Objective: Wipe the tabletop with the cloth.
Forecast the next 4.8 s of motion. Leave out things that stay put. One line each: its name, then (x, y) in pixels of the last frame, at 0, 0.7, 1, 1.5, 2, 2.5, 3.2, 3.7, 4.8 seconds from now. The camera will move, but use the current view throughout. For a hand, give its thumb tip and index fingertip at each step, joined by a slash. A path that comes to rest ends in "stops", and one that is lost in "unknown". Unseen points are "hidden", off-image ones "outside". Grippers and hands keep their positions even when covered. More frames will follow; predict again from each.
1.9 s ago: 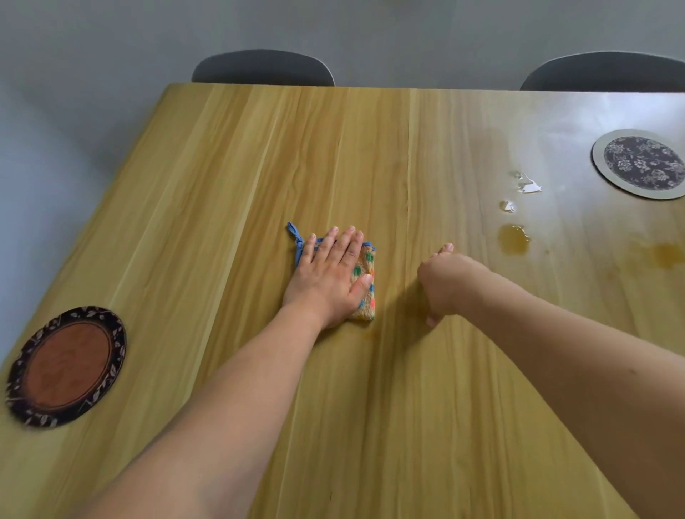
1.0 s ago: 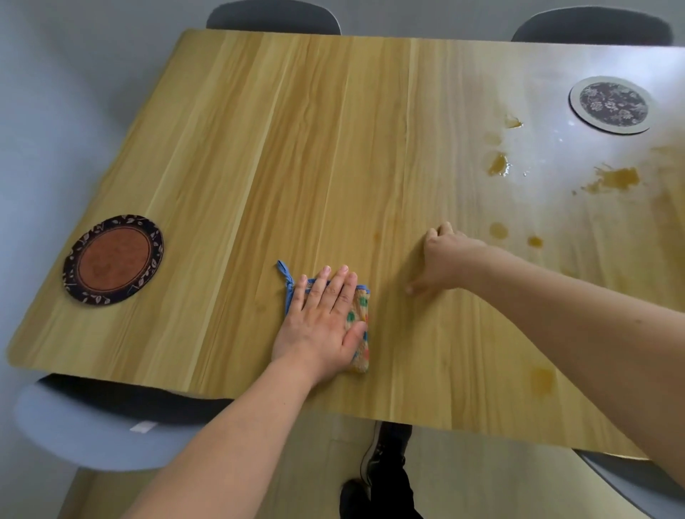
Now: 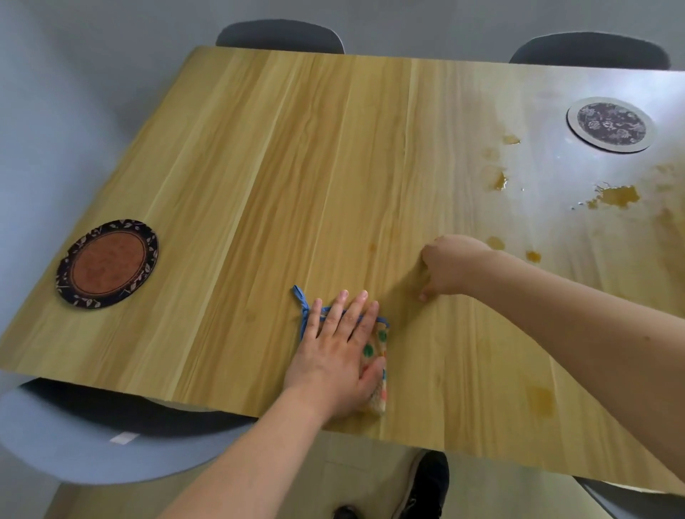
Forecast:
polka-dot cloth with blue trim: (345, 361) (363, 246) (368, 217) (373, 183) (378, 143) (383, 107) (386, 75) (427, 77) (424, 112)
left hand: (383, 352)/(371, 296) (395, 237)/(386, 195) (398, 209)/(389, 170) (400, 174)/(391, 141) (404, 135)/(399, 104) (406, 97)/(402, 70) (407, 65)/(404, 43) (451, 67)/(449, 44) (450, 103)/(445, 76)
right hand: (415, 297)/(430, 262) (430, 199)/(432, 184) (421, 169)/(433, 139) (421, 172)/(434, 154) (434, 110)/(440, 101) (442, 97)/(462, 59) (458, 91)/(463, 69) (458, 93)/(464, 61) (456, 144)/(470, 117)

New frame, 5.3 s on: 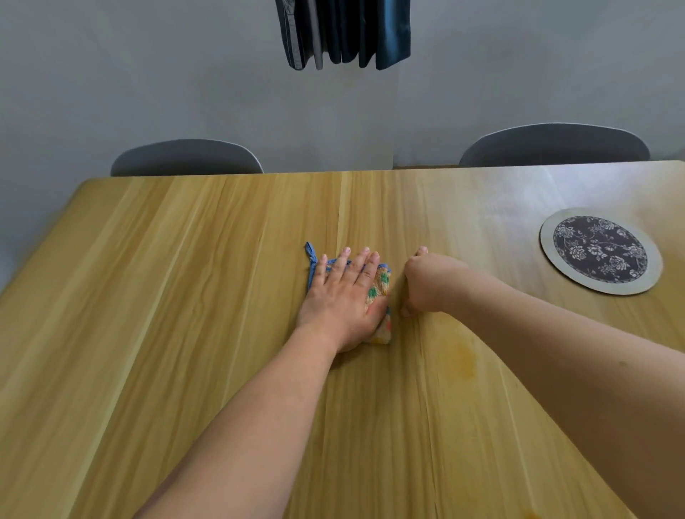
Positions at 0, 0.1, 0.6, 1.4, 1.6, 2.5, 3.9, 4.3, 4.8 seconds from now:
polka-dot cloth with blue trim: (351, 303) (348, 317) (344, 406) (343, 401) (344, 399) outside outside (374, 468) (379, 429)
left hand: (383, 291)/(372, 247) (382, 305)/(369, 260) (384, 391)/(365, 330) (382, 389)/(367, 330) (381, 390)/(367, 333) outside outside/(404, 478) (415, 448)/(389, 379) (419, 408)/(398, 346)
right hand: (402, 310)/(410, 259) (399, 311)/(411, 261) (398, 317)/(414, 278) (458, 487)/(439, 439) (461, 481)/(448, 449) outside (483, 454)/(509, 374) (475, 444)/(506, 367) (490, 336)/(519, 343)

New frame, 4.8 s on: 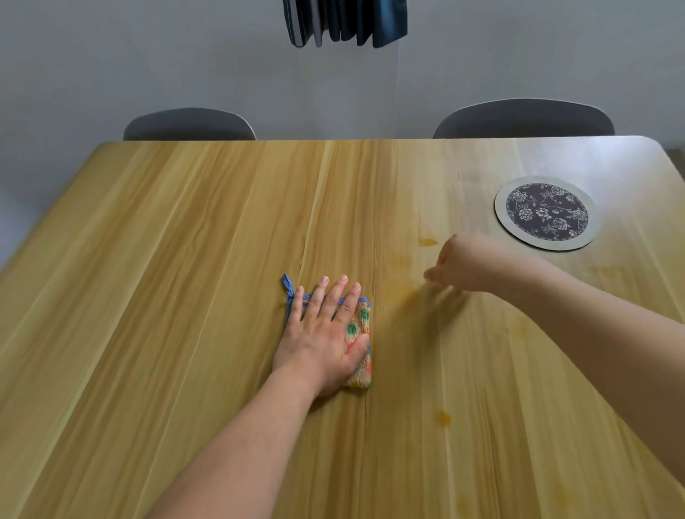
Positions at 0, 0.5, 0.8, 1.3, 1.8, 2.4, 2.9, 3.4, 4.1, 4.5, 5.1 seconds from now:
polka-dot cloth with blue trim: (331, 342) (340, 284) (345, 251) (350, 193) (357, 160) (391, 160) (395, 171) (393, 197) (384, 296) stops
left hand: (365, 328)/(352, 279) (371, 271)/(360, 229) (373, 238)/(363, 200) (375, 182)/(366, 154) (380, 152)/(375, 127) (416, 149)/(410, 124) (420, 163)/(413, 134) (420, 187)/(410, 156) (416, 285)/(403, 241) stops
right hand: (431, 274)/(454, 279) (435, 193)/(436, 182) (427, 176)/(430, 167) (428, 182)/(429, 172) (428, 182)/(429, 175) (444, 178)/(449, 166) (443, 178)/(447, 167) (447, 182)/(450, 172) (452, 281)/(463, 215) (450, 278)/(463, 215) (453, 282)/(470, 250)

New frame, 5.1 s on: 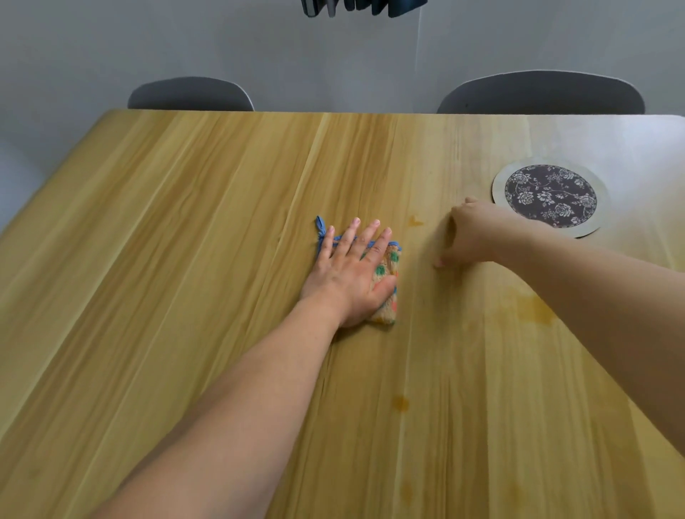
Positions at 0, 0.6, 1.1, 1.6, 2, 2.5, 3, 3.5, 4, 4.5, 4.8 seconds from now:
polka-dot cloth with blue trim: (358, 281) (342, 383) outside outside outside (397, 512) (406, 392) (405, 301) (406, 233) (407, 174) (407, 150)
left hand: (392, 272)/(384, 225) (382, 376)/(370, 315) outside/(346, 457) outside outside (452, 502)/(430, 415) (450, 381)/(434, 314) (446, 290)/(430, 239) (442, 222)/(429, 180) (438, 162)/(428, 128) (437, 139)/(427, 109)
right hand: (434, 268)/(457, 235) (435, 459)/(450, 352) (438, 459)/(452, 363) (438, 464)/(457, 365) (452, 451)/(456, 366) (475, 328)/(476, 295) (466, 270)/(469, 236) (461, 274)/(472, 261) (481, 176)/(480, 163) (492, 141)/(515, 118) (486, 148)/(510, 128)

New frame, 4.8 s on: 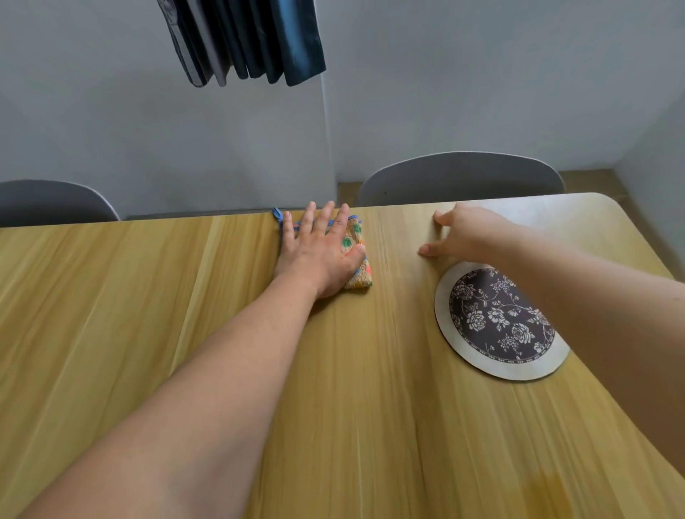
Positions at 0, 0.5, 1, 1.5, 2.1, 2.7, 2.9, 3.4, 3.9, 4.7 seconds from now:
polka-dot cloth with blue trim: (326, 254) (360, 238) (389, 236) (389, 263) (384, 332) (414, 506) outside outside outside outside
left hand: (359, 241)/(342, 203) (390, 225)/(374, 189) (421, 224)/(405, 186) (423, 253)/(405, 211) (424, 319)/(401, 269) (468, 488)/(431, 404) (470, 505)/(433, 417) (471, 501)/(434, 415) outside/(442, 503) outside
right hand: (418, 248)/(438, 217) (449, 249)/(434, 212) (448, 250)/(434, 212) (446, 251)/(440, 213) (489, 354)/(494, 314) (504, 441)/(541, 411) (501, 449)/(534, 397) (493, 427)/(526, 360) (533, 476)/(566, 454) outside

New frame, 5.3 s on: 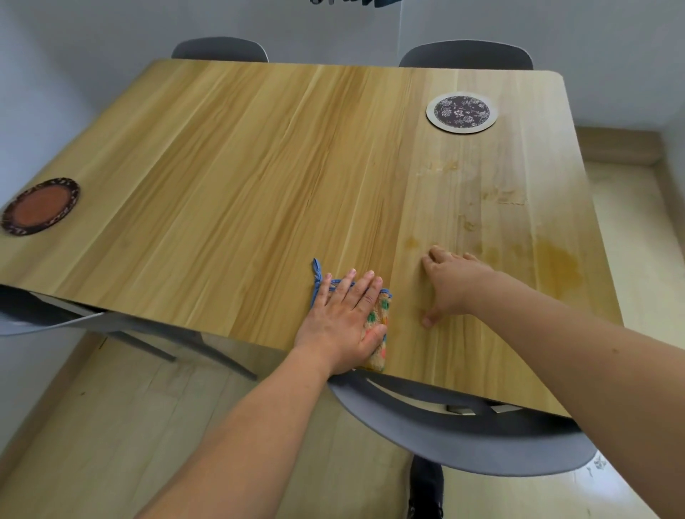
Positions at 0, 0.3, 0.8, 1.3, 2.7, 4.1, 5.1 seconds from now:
polka-dot cloth with blue trim: (351, 325) (348, 326) (417, 344) (425, 293) (431, 196) (441, 166) (436, 165)
round floral mat with pale rim: (461, 112) (461, 112) (461, 112) (461, 112) (461, 112) (464, 106) (354, 143)
left hand: (383, 321)/(376, 275) (383, 321)/(376, 274) (459, 335)/(448, 283) (466, 283)/(455, 238) (465, 181)/(459, 150) (433, 100)/(423, 93) (420, 124)/(411, 119)
right hand: (421, 323)/(424, 247) (419, 323)/(423, 251) (473, 258)/(486, 230) (480, 250)/(495, 230) (482, 167)/(498, 151) (495, 112)/(493, 111) (448, 97)/(445, 94)

